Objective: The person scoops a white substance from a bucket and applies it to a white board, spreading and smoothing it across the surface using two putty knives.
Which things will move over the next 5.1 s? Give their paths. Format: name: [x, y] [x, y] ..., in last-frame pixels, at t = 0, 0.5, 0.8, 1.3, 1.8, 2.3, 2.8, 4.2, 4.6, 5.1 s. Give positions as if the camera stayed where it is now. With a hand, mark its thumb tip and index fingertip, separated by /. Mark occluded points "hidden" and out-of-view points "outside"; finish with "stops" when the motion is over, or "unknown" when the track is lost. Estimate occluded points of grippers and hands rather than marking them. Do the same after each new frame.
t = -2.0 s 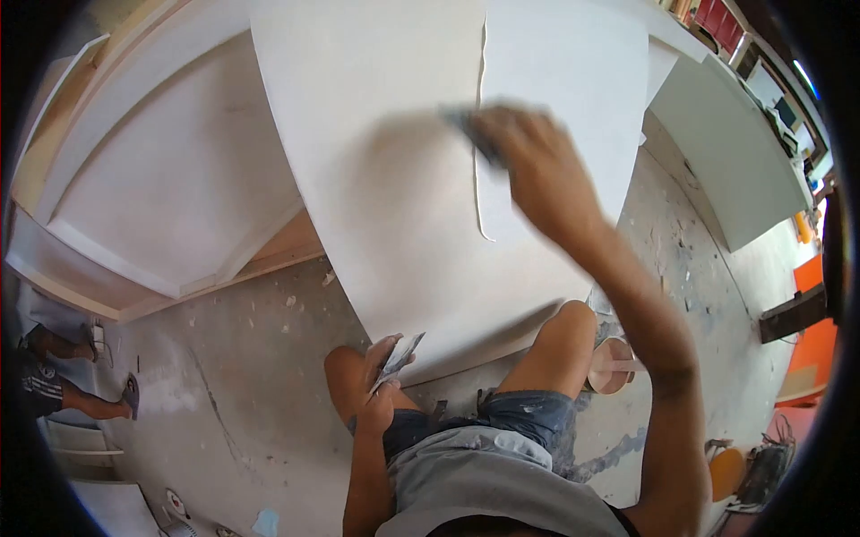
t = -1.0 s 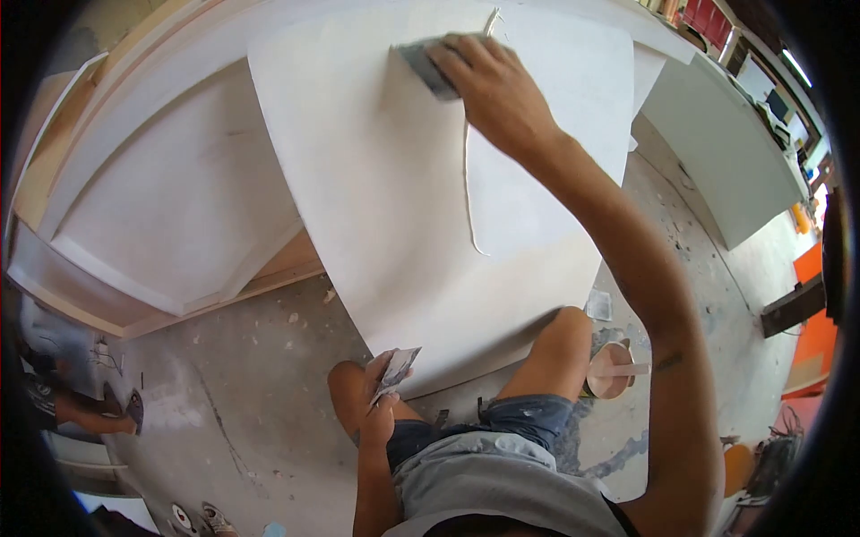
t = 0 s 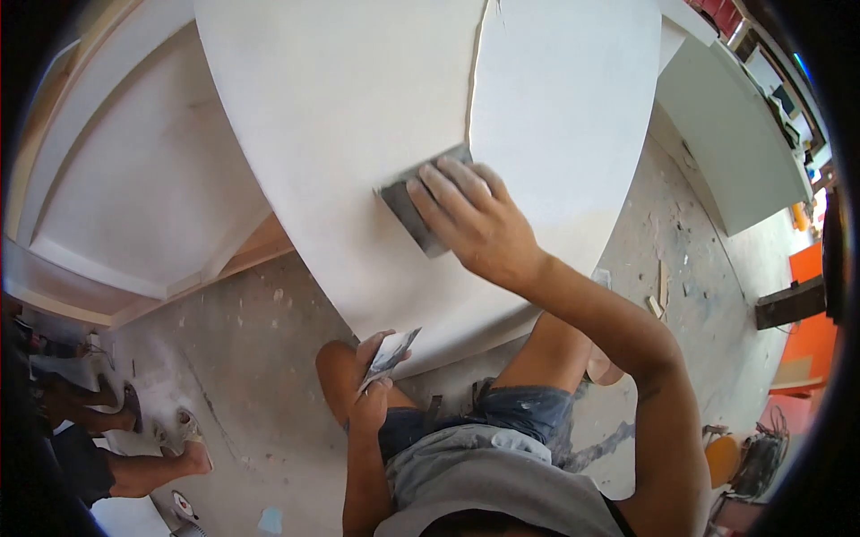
metal putty scraper blade: [422, 199] [478, 282] [505, 367] [524, 317] outside outside [485, 124] [519, 307] [556, 301] outside
metal putty scraper blade: [388, 356] [400, 354] [442, 346] [456, 337] [460, 351] [428, 363] [429, 355] [498, 334] [510, 309] [488, 344]
left hand: [387, 378]/[380, 336] [383, 373]/[388, 335] [403, 332]/[431, 323] [457, 357]/[468, 318] [433, 388]/[474, 354] [426, 386]/[438, 356] [427, 372]/[441, 341] [453, 319]/[488, 305] [485, 333]/[531, 307] [463, 374]/[505, 343]
right hand: [449, 220]/[423, 185] [491, 298]/[472, 276] [498, 385]/[489, 360] [551, 316]/[532, 299] outside outside [516, 143]/[486, 107] [524, 329]/[518, 299] [586, 297]/[565, 287] outside

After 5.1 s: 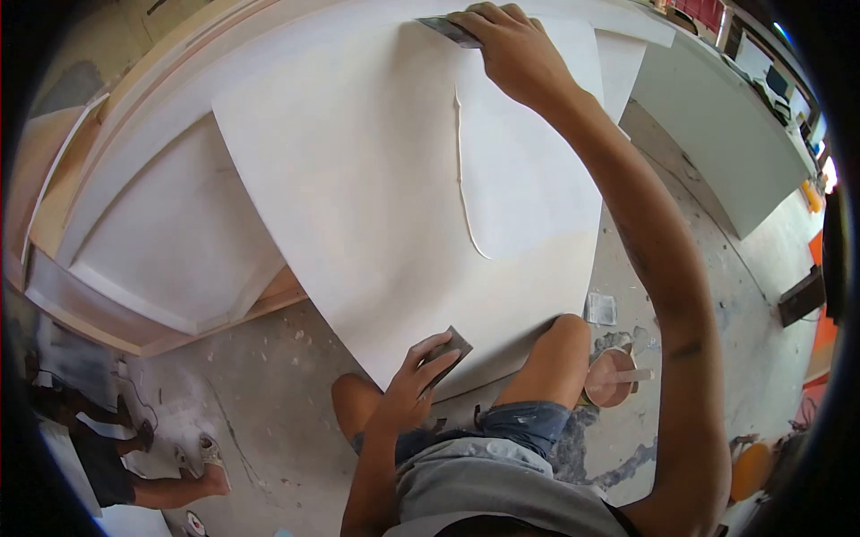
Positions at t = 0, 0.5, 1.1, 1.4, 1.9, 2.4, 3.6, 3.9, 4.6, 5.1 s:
metal putty scraper blade: [451, 30] [457, 38] [462, 176] [476, 257] [500, 271] [455, 44] [503, 333] [490, 271] [486, 174] [507, 273]
metal putty scraper blade: [447, 356] [420, 373] [423, 366] [427, 359] [451, 351] [445, 362] [457, 347] [471, 369] [446, 368] [450, 365]
left hand: [431, 384]/[457, 352] [414, 396]/[432, 364] [425, 380]/[437, 351] [424, 378]/[431, 343] [434, 359]/[442, 333] [428, 371]/[436, 345] [422, 337]/[444, 326] [414, 354]/[445, 331] [408, 356]/[429, 339] [417, 354]/[436, 339]
right hand: [494, 42]/[461, 19] [495, 50]/[460, 26] [489, 191]/[458, 163] [497, 272]/[472, 248] [522, 279]/[495, 256] [483, 44]/[459, 26] [509, 353]/[491, 325] [510, 287]/[480, 253] [513, 189]/[480, 163] [530, 286]/[499, 268]

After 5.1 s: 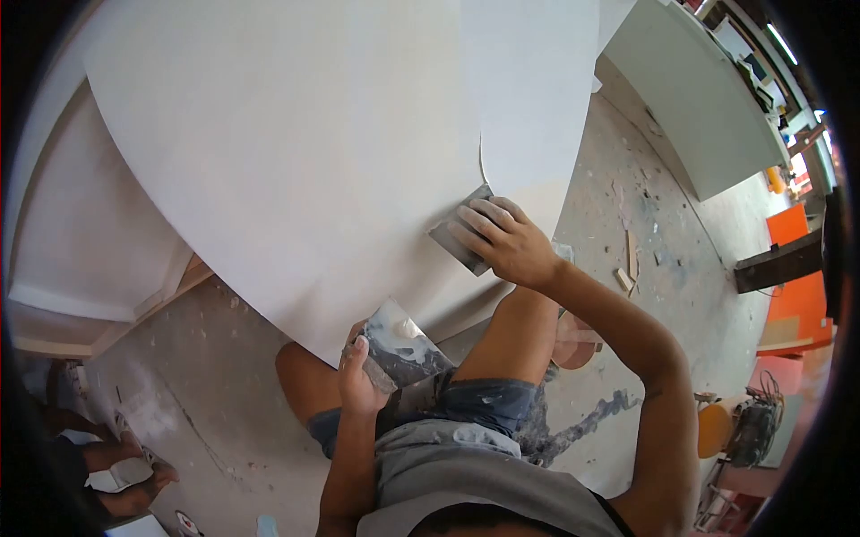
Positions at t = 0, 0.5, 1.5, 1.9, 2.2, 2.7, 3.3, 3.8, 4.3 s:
metal putty scraper blade: [465, 230] [510, 324] [464, 223] [442, 382] outside outside [433, 450] [388, 391] [396, 392]
metal putty scraper blade: [400, 348] [437, 311] [398, 347] [389, 333] [348, 402] [331, 412] [315, 447] [371, 476] [270, 408]
left hand: [359, 339]/[380, 315] [390, 295]/[419, 282] [353, 334]/[377, 318] [355, 332]/[380, 316] [294, 404]/[314, 369] [282, 407]/[303, 380] [272, 457]/[291, 416] [310, 460]/[332, 437] [273, 430]/[274, 396]
right hand: [492, 245]/[455, 224] [502, 333]/[493, 313] [479, 247]/[463, 210] [450, 378]/[426, 363] outside unknown

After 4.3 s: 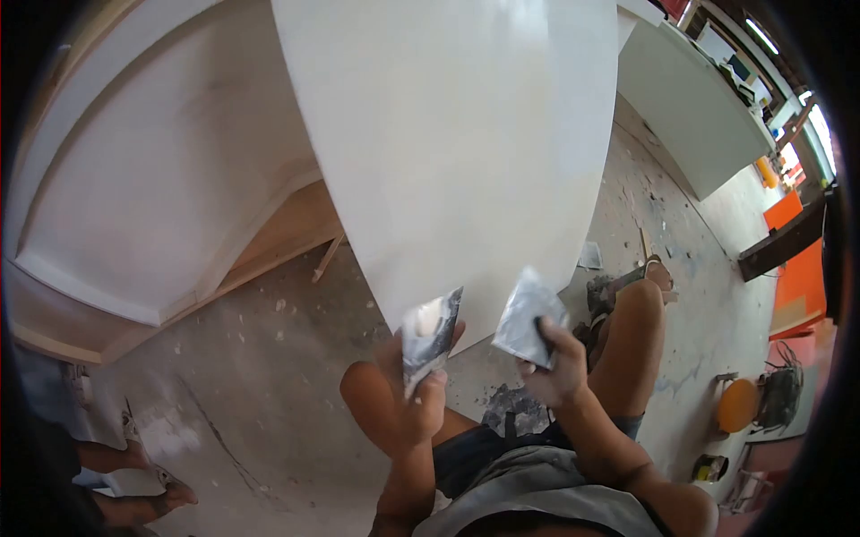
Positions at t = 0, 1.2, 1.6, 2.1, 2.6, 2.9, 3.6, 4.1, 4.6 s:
metal putty scraper blade: [529, 318] [556, 3] outside [550, 22] [555, 11] [541, 110] [567, 222] [621, 182] [634, 40]
metal putty scraper blade: [429, 337] [590, 301] [591, 298] [587, 295] [575, 294] [563, 296] [549, 292] [595, 208] [597, 239]
left hand: [431, 363]/[433, 324] [580, 331]/[598, 289] [585, 326]/[596, 283] [581, 321]/[592, 277] [573, 317]/[577, 280] [566, 321]/[559, 282] [521, 301]/[531, 276] [608, 231]/[588, 209] [583, 277]/[612, 239]
right hand: [555, 319]/[536, 309] [579, 7]/outside [577, 8]/outside [574, 29]/[560, 11] [578, 16]/outside [558, 123]/[539, 98] [581, 239]/[563, 212] [627, 202]/[610, 182] [642, 64]/[631, 53]

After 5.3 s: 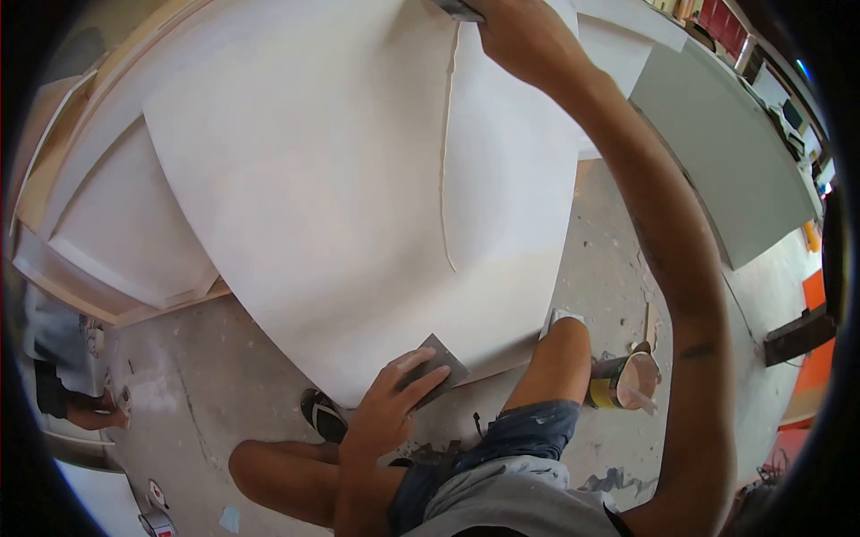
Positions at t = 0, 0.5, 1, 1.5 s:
metal putty scraper blade: [457, 8] [430, 23] [411, 40] [430, 101]
metal putty scraper blade: [433, 371] [435, 364] [438, 364] [410, 359]
left hand: [405, 403]/[444, 371] [407, 397]/[446, 363] [410, 394]/[448, 362] [399, 385]/[408, 355]
right hand: [497, 16]/outside [471, 27]/[443, 1] [449, 36]/[424, 16] [464, 106]/[437, 80]

